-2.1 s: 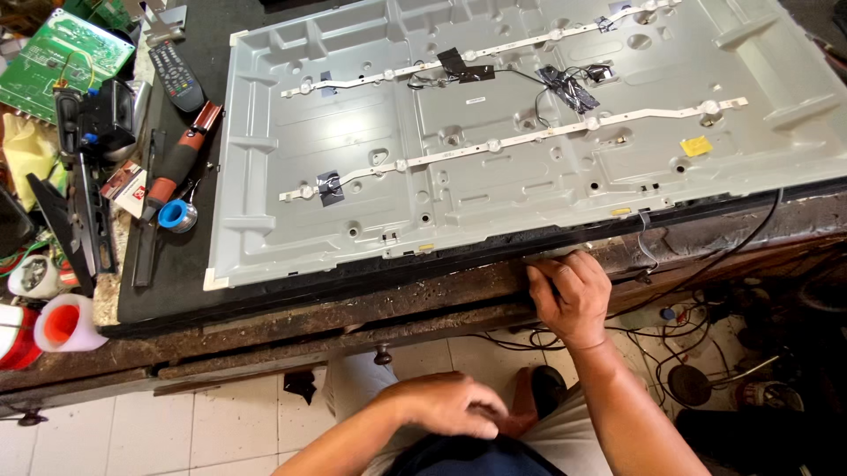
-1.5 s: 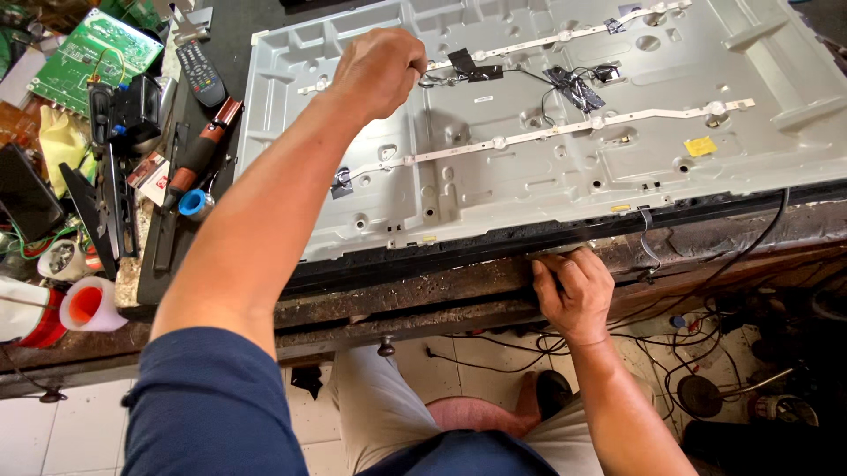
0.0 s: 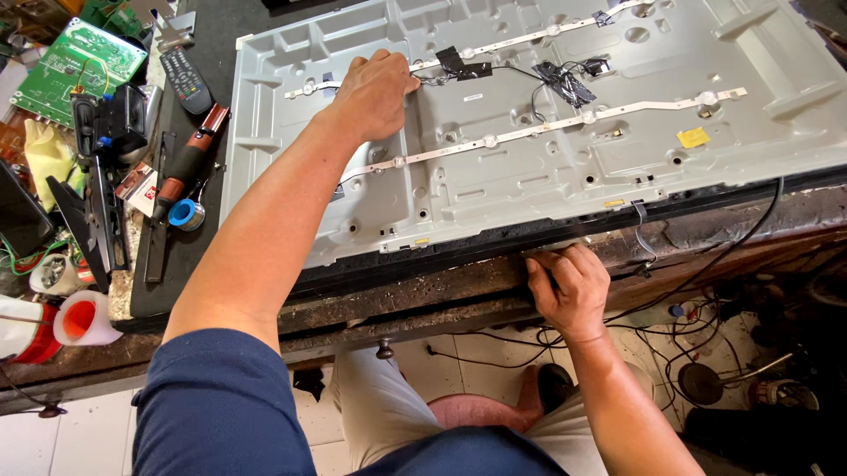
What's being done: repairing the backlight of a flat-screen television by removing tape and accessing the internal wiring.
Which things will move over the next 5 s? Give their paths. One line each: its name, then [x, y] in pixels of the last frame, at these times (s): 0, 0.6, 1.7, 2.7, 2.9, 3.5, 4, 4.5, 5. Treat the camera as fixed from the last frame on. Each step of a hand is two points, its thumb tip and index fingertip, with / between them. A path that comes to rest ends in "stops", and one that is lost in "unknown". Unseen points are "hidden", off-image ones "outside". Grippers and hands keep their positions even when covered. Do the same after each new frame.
left hand: [384, 96]/[416, 85] [408, 80]/[411, 85] [428, 78]/[418, 81] [416, 74]/[413, 71] [415, 73]/[412, 73] [422, 82]/[418, 82] [418, 84]/[416, 83] [385, 96]/[400, 90] [383, 107]/[429, 60]

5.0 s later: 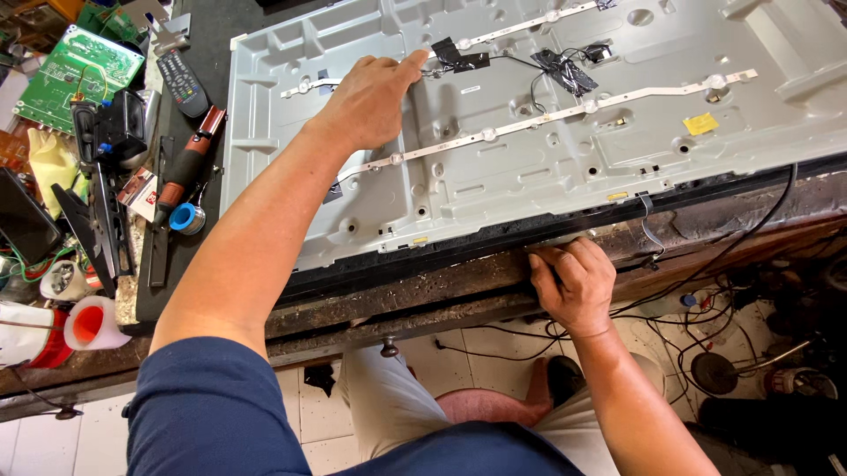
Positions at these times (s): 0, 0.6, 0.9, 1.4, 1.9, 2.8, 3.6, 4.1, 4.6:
wooden workbench drawer: [365, 335] [365, 335] [365, 335] [365, 335] [365, 335] [365, 335] [365, 335] [408, 308] [404, 326]
left hand: [379, 104]/[424, 54] [418, 106]/[455, 57] [383, 80]/[423, 27] [412, 111]/[430, 62] [359, 118]/[354, 82] [393, 142]/[417, 120] [403, 278]/[398, 296] [402, 283]/[395, 293] [407, 285]/[403, 300]
right hand: [535, 253]/[538, 255] [537, 255]/[539, 254] [536, 253]/[539, 252] [534, 252]/[540, 255] [533, 249]/[537, 253] [535, 249]/[539, 251] [548, 330]/[542, 269] [609, 251]/[591, 237] [728, 45]/[701, 43]

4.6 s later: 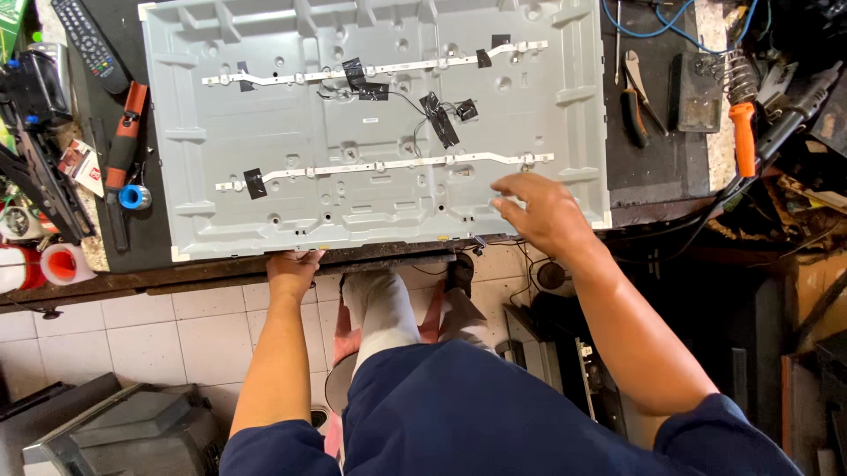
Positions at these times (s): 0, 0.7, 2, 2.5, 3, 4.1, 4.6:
wooden workbench drawer: [324, 267] [316, 277] [325, 276] hidden hidden [306, 274] [294, 275]
left hand: [324, 254]/[321, 261] [327, 262]/[320, 271] [349, 276]/[347, 274] [240, 283]/[245, 299] [294, 250]/[314, 258] [271, 297]/[271, 304] [291, 308]/[279, 275]
right hand: [499, 202]/[493, 188] [468, 167]/[479, 140] [474, 171]/[476, 146] [450, 170]/[464, 150] [459, 174]/[476, 150] [399, 297]/[402, 260] [395, 280]/[403, 258]

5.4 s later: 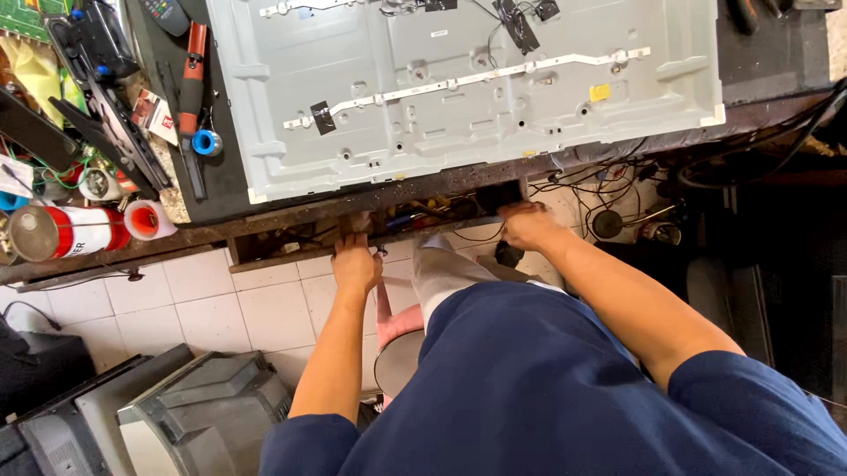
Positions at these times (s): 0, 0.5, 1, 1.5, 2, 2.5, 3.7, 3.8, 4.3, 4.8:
slim silver utility knife: hidden hidden hidden hidden hidden hidden [576, 64] [577, 58] [553, 0] [523, 21]
left hand: [377, 256]/[364, 241] [380, 282]/[375, 275] [414, 257]/[420, 247] [420, 243]/[430, 242] [443, 226]/[446, 236] [448, 224]/[449, 237] [459, 102]/[462, 60] [475, 90]/[481, 40] [484, 10]/outside [489, 27]/[490, 6]
right hand: [501, 234]/[511, 222] [516, 270]/[514, 254] [543, 262]/[532, 251] [557, 275]/[552, 263] [551, 277]/[544, 265] [558, 283]/[551, 275] [548, 52]/[561, 50] [549, 45]/[559, 42] outside [513, 14]/outside

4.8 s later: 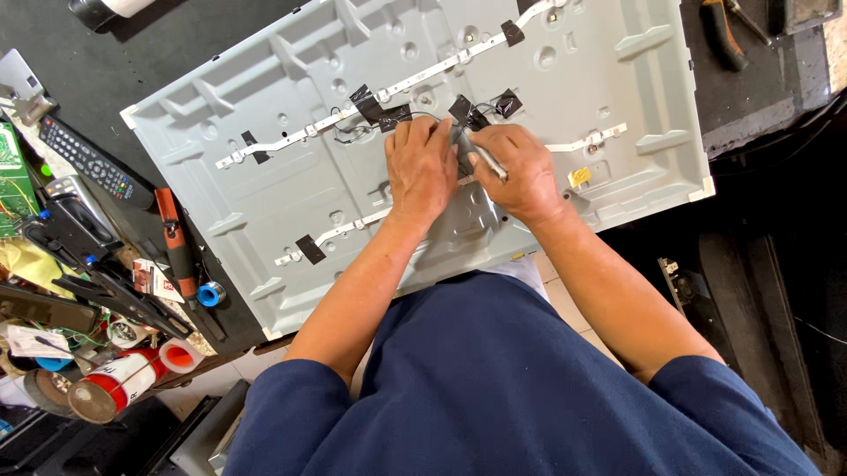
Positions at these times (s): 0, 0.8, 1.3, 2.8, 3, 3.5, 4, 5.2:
slim silver utility knife: [486, 157] [469, 165] [485, 157] [520, 134] [531, 128] [515, 134] [505, 131] [501, 139]
left hand: [452, 146]/[448, 126] [453, 143]/[449, 123] [450, 131]/[449, 120] [454, 107]/[450, 98] [471, 98]/[450, 98] [442, 115]/[446, 100] stops
right hand: [474, 152]/[471, 137] [464, 159]/[452, 149] [467, 146]/[465, 133] [511, 131]/[509, 121] [522, 122]/[523, 117] [505, 133]/[501, 122] [493, 130]/[488, 119] [494, 138]/[486, 130]

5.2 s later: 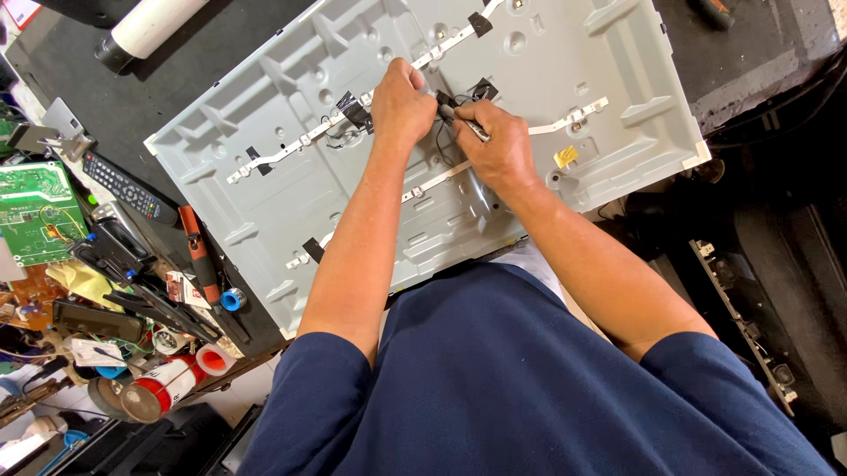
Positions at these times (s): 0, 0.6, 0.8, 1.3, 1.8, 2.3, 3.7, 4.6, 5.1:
slim silver utility knife: [468, 124] [475, 132] [475, 132] [442, 108] [429, 141] [364, 168] [355, 124] [336, 115] [340, 114]
small piece of black tape: [438, 97] [437, 98] [438, 98] [404, 197] [334, 194] [322, 184] hidden [326, 133] [327, 135]
left hand: [412, 108]/[418, 90] [410, 112]/[415, 93] [409, 110]/[414, 93] [395, 200]/[391, 190] [328, 200]/[316, 196] [322, 191]/[302, 185] [309, 135]/[309, 134] [312, 134]/[319, 133] [314, 134]/[317, 132]
right hand: [461, 124]/[453, 117] [467, 135]/[461, 129] [469, 133]/[461, 128] [433, 134]/[431, 109] [407, 150]/[413, 108] [332, 183]/[341, 176] [345, 136]/[348, 139] [330, 127]/[339, 126] [333, 128]/[341, 126]

